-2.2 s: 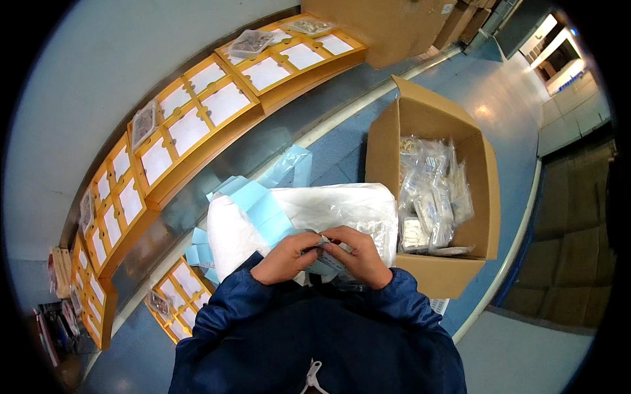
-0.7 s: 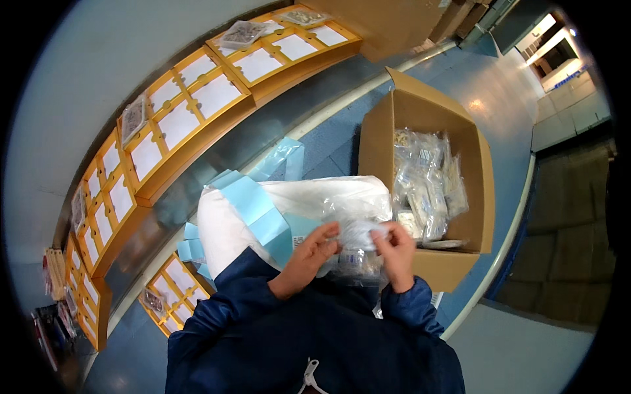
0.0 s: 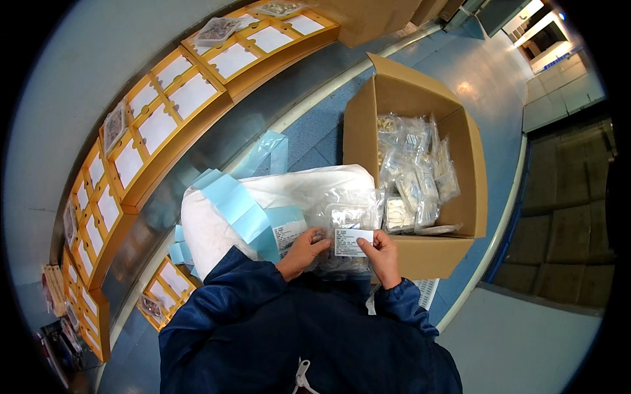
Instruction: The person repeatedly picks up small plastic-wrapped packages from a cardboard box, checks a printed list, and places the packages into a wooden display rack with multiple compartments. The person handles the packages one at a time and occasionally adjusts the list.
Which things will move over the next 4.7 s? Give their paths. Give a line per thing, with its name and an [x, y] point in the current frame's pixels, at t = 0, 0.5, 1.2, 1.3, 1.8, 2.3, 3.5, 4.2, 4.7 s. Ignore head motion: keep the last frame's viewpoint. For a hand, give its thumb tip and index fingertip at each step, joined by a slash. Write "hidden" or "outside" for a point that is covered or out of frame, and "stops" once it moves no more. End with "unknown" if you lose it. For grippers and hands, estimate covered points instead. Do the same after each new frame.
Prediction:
clear packet of pale dried slices: [350, 232] [350, 232] [348, 236] [341, 225] [322, 172] [211, 173] [170, 92] [147, 79] [146, 79]
white printed label: [353, 242] [349, 240] [357, 234] [350, 221] [299, 204] [240, 184] hidden hidden [160, 94]
left hand: [329, 242]/[328, 232] [329, 239]/[328, 232] [345, 233]/[337, 223] [343, 226]/[336, 213] [322, 215]/[300, 180] [269, 185]/[277, 195] [161, 120]/[161, 121] [163, 105]/[167, 104] [172, 104]/[184, 96]
right hand: [359, 240]/[361, 238] [356, 239]/[360, 238] [373, 219]/[385, 198] [368, 225]/[380, 197] [354, 187]/[354, 162] [303, 206]/[287, 173] [319, 188]/[315, 177] [302, 189]/[300, 180] [306, 191]/[303, 183]

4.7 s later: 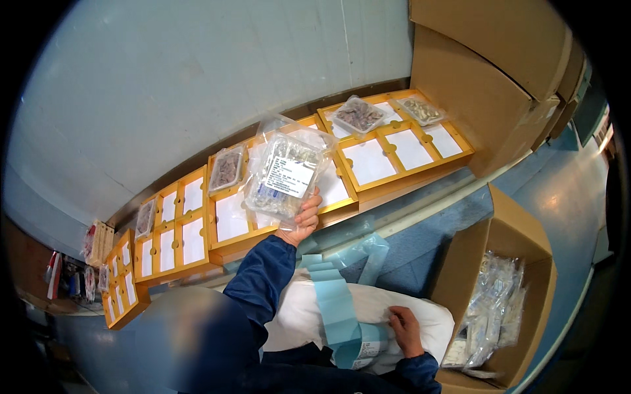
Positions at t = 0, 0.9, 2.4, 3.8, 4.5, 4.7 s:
clear packet of pale dried slices: [287, 172] [293, 149] [307, 147] stops
clear packet of pale dried slices: hidden hidden [424, 384] outside stops
light blue label backing strip: [337, 310] [337, 310] [342, 317] [343, 329] stops
white printed label: hidden hidden [370, 350] [421, 358] [408, 379] [442, 375]
left hand: [300, 191]/[315, 190] [273, 163]/[272, 167] [358, 351]/[361, 348] [352, 363]/[350, 356] [392, 380]/[400, 371] [393, 371]/[395, 353]
right hand: [392, 318]/[392, 310] [388, 320]/[388, 313] outside [434, 360]/[433, 354] [417, 381]/[422, 374] [442, 377]/[444, 373]

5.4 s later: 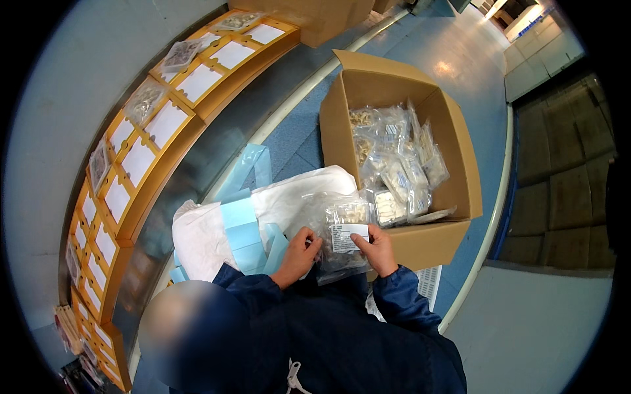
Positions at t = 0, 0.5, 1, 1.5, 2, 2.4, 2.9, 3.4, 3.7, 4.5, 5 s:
clear packet of pale dried slices: [345, 234] [339, 234] [339, 232] [340, 230] [340, 229] [337, 227] [345, 214] [325, 243] [318, 254] [245, 225] [83, 207]
white printed label: [349, 237] [373, 227] [387, 223] [350, 237] [345, 235] [344, 233] hidden hidden hidden hidden hidden
left hand: [321, 239]/[315, 243] [314, 238]/[308, 243] [315, 237]/[309, 241] [316, 237]/[310, 242] [316, 237]/[311, 241] [321, 239]/[319, 243] [347, 255]/[347, 249] [326, 254]/[327, 229] [327, 269]/[324, 252] [218, 246]/[229, 234] [94, 233]/[96, 231]
right hand: [353, 236]/[353, 232] [378, 225]/[377, 223] [388, 224]/[387, 220] [354, 235]/[352, 230] [350, 232]/[358, 230] [347, 246]/[354, 218] [340, 254]/[363, 205] [368, 230]/[360, 209] [355, 222]/[361, 195] [338, 176]/[339, 187] [328, 187]/[330, 197]

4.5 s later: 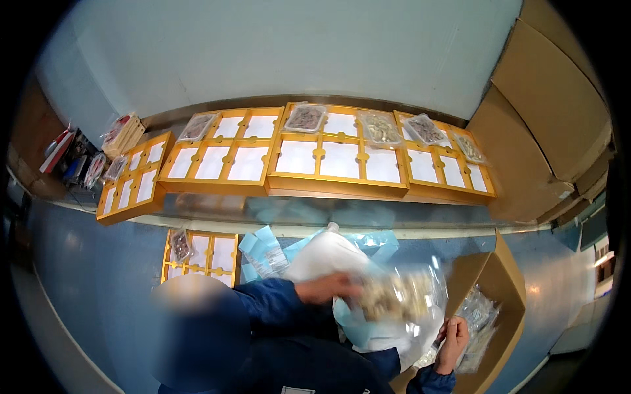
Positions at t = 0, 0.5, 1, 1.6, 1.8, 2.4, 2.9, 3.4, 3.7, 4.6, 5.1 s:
clear packet of pale dried slices: [396, 297] [268, 121] stops
clear packet of pale dried slices: hidden hidden hidden [432, 325] [429, 325] [465, 334] [433, 336] [396, 370] [397, 353] stops
light blue label backing strip: [350, 315] [350, 315] [350, 315] [350, 315] [350, 315] [350, 315] [357, 291] [349, 292] [366, 297] [373, 293] [354, 301]
white printed label: hidden hidden hidden hidden hidden hidden hidden hidden hidden [387, 319] [448, 326]
left hand: [359, 286]/[367, 286] [255, 146]/[253, 146] [331, 267]/[339, 262] [325, 267]/[335, 263] [322, 269]/[331, 263] [336, 280]/[345, 276] [342, 311]/[353, 308] [349, 328]/[349, 318] [372, 319]/[373, 319] [378, 325]/[385, 322] [369, 302]/[388, 299]
right hand: [456, 320]/[448, 326] [441, 320]/[435, 325] [469, 335]/[468, 333] [436, 322]/[441, 324] [430, 326]/[432, 329] [462, 354]/[463, 352] [418, 369]/[420, 364] [428, 350]/[430, 346] [388, 345]/[396, 325] [391, 328]/[397, 320] [456, 331]/[455, 327]

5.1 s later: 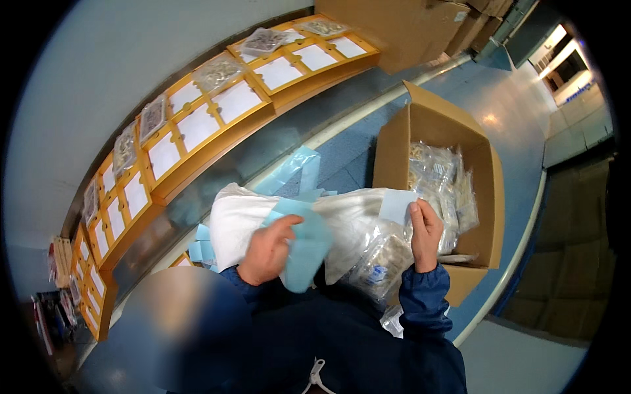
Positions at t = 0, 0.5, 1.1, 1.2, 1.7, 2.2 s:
clear packet of pale dried slices: [381, 264] [381, 264] [381, 264] [381, 264] [414, 256] [415, 257]
white printed label: [397, 206] [324, 215] [406, 267] [395, 275] [385, 274] [384, 273]
left hand: [284, 240]/[301, 224] [321, 242]/[329, 226] [328, 277]/[330, 255] [345, 279]/[344, 264] [351, 283]/[342, 279] [352, 283]/[343, 280]
right hand: [411, 206]/[407, 202] [342, 237]/[339, 214] [413, 270]/[413, 268] [403, 277]/[401, 275] [394, 277]/[392, 276] [392, 275]/[391, 275]

